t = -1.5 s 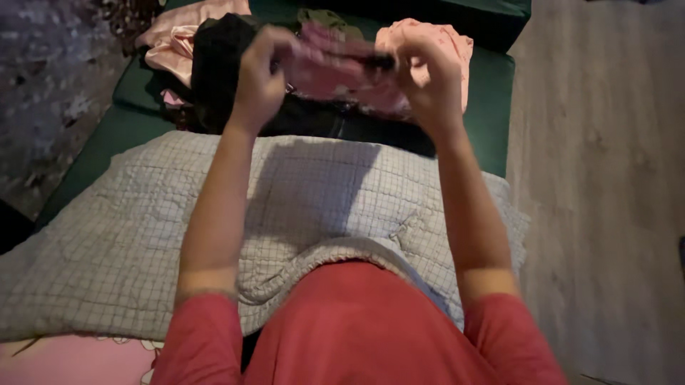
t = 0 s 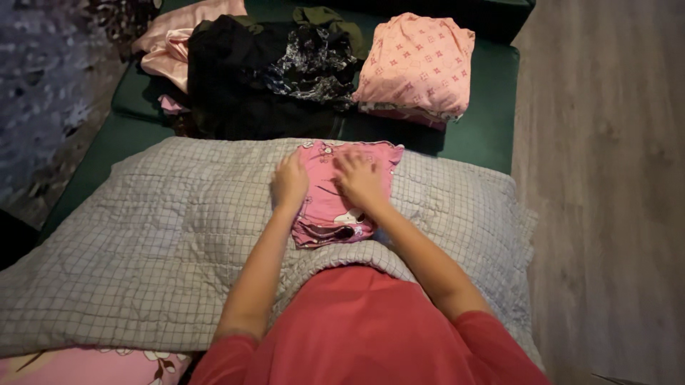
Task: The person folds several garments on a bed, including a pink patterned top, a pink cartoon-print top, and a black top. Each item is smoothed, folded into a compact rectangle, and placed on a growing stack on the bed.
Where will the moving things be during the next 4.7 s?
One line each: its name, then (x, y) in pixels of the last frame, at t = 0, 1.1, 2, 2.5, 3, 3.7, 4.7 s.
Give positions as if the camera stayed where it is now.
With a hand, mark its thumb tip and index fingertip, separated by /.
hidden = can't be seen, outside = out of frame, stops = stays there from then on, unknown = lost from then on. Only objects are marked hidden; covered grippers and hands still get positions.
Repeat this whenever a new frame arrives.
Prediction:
pink cartoon-print garment: (340, 192) (338, 190) (340, 187) (338, 185) (338, 188) (341, 188) (324, 190)
left hand: (304, 164)/(300, 153) (296, 156)/(294, 153) (308, 137)/(306, 136) (301, 133)/(296, 133) (326, 177)/(322, 160) (356, 244)/(360, 225) (306, 246)/(316, 229)
right hand: (337, 174)/(341, 154) (323, 182)/(326, 158) (321, 183)/(323, 159) (321, 182)/(322, 157) (328, 184)/(326, 159) (388, 152)/(400, 148) (372, 243)/(347, 224)

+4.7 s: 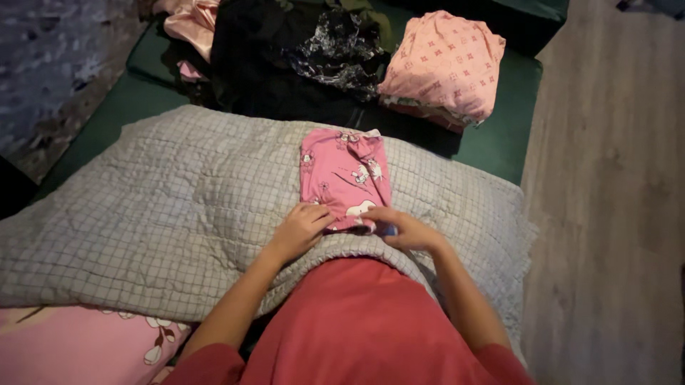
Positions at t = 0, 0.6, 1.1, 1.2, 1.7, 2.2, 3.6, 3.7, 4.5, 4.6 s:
pink cartoon-print garment: (345, 180) (345, 186) (345, 171) (343, 171) (349, 167) (356, 177) (451, 63) (450, 64) (463, 56) (463, 56)
plain black top: (255, 41) (255, 41) (255, 41) (255, 41) (255, 41) (255, 41) (255, 41) (255, 41) (274, 30) (317, 52)
left hand: (321, 233)/(334, 217) (324, 201)/(326, 184) (320, 150)/(319, 140) (317, 147)/(313, 138) (328, 155)/(313, 153) (330, 163)/(317, 163) (361, 185)/(349, 158) (359, 179)/(346, 154) (317, 94)/(311, 66) (346, 147)/(349, 115)
right hand: (387, 237)/(364, 215) (389, 203)/(381, 195) (367, 152)/(373, 151) (369, 151)/(376, 150) (370, 151)/(383, 157) (384, 159)/(395, 163) (420, 91)/(432, 64) (418, 94)/(432, 63) (417, 162)/(412, 151) (416, 150)/(407, 137)

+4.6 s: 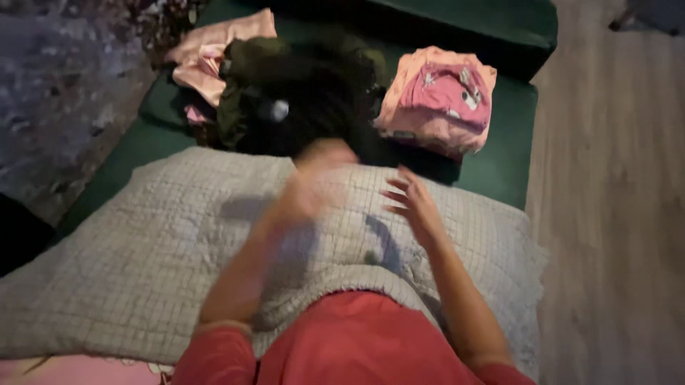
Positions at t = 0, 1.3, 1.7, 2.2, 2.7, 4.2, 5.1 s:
plain black top: (305, 107) (317, 183) (357, 217) (349, 151) (346, 203) (350, 100) (342, 213)
left hand: (337, 193)/(339, 163) (303, 120)/(300, 86) (353, 211)/(371, 173) (237, 74)/(230, 53) (257, 238)/(258, 225) (137, 42)/(136, 38) (266, 227)/(250, 213)
right hand: (408, 190)/(399, 176) (556, 140)/(539, 126) (365, 248)/(357, 226) (479, 134)/(485, 126) (436, 250)/(433, 242) (544, 106)/(542, 94) (431, 228)/(434, 229)

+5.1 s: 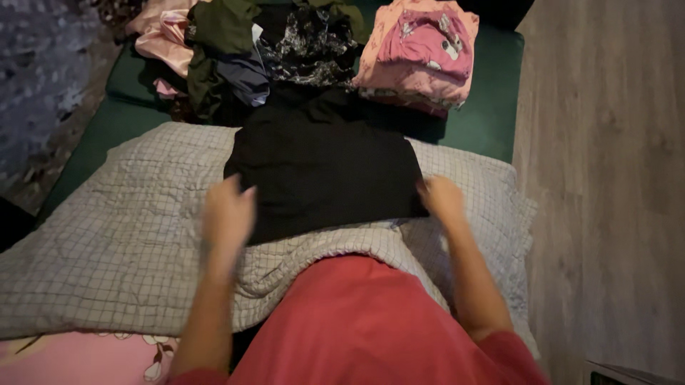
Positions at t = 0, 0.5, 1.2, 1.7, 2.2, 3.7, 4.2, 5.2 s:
plain black top: (326, 173) (323, 173) (322, 175) (320, 172) (321, 168) (321, 144) (327, 214) (314, 218)
left hand: (250, 193)/(233, 180) (348, 181)/(337, 158) (348, 184)/(337, 160) (347, 180)/(337, 158) (345, 183)/(337, 158) (239, 135)/(238, 121) (219, 211)/(222, 194) (214, 172)/(208, 173)
right hand: (418, 185)/(422, 186) (395, 156)/(398, 141) (390, 143)/(391, 138) (367, 182)/(369, 160) (346, 181)/(348, 157) (405, 116)/(405, 96) (452, 243)/(440, 216) (445, 110)/(447, 112)

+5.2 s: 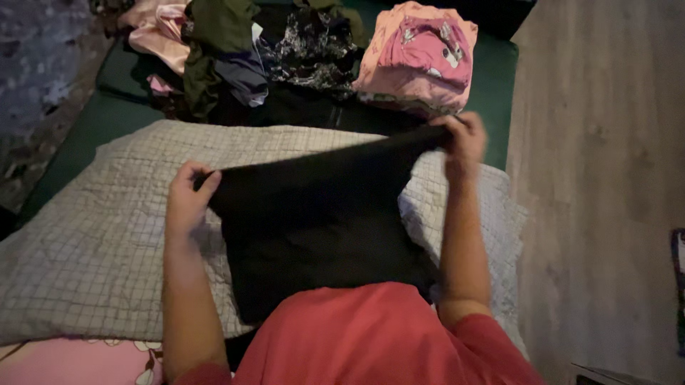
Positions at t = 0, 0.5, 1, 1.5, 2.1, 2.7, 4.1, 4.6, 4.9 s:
plain black top: (319, 225) (321, 233) (334, 223) (331, 223) (331, 224) (330, 220) (326, 223) stops
left hand: (219, 176)/(213, 176) (228, 173)/(217, 174) (321, 158)/(318, 146) (346, 151)/(341, 147) (354, 167)/(356, 157) (378, 185)/(361, 149) (375, 212)/(346, 166) (361, 211)/(339, 174) (275, 203)/(254, 181)
right hand: (451, 121)/(454, 123) (392, 130)/(395, 122) (410, 192)/(419, 192) (415, 171)/(422, 176) (387, 137)/(393, 123) (404, 183)/(416, 189) (355, 169)/(352, 150) (368, 161)/(369, 145) (367, 161)/(369, 144)

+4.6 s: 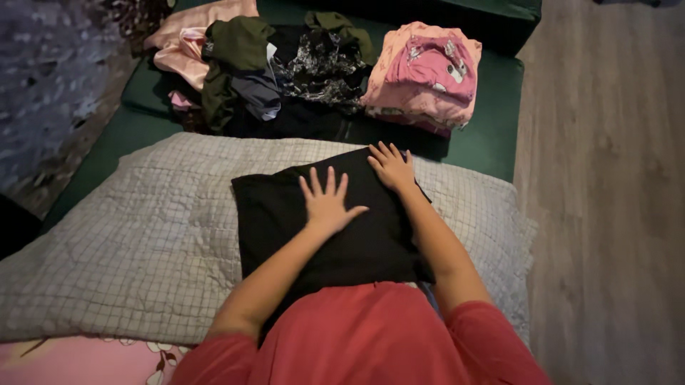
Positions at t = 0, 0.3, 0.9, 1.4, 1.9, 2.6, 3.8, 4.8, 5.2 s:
plain black top: (330, 225) (330, 227) (329, 226) (326, 222) (328, 219) (324, 221) (331, 194) (319, 134) (328, 155)
left hand: (364, 210)/(343, 173) (280, 201)/(260, 179) (309, 205)/(297, 182) (357, 191)/(351, 160) (369, 208)/(351, 167) (364, 205)/(352, 167) (284, 196)/(272, 179) (194, 135)/(193, 131) (209, 191)/(215, 187)
right hand: (372, 161)/(373, 145) (371, 161)/(373, 145) (375, 164)/(376, 147) (354, 178)/(353, 158) (413, 163)/(425, 149) (434, 190)/(436, 181) (389, 139)/(394, 132) (441, 73)/(444, 58) (431, 189)/(425, 181)

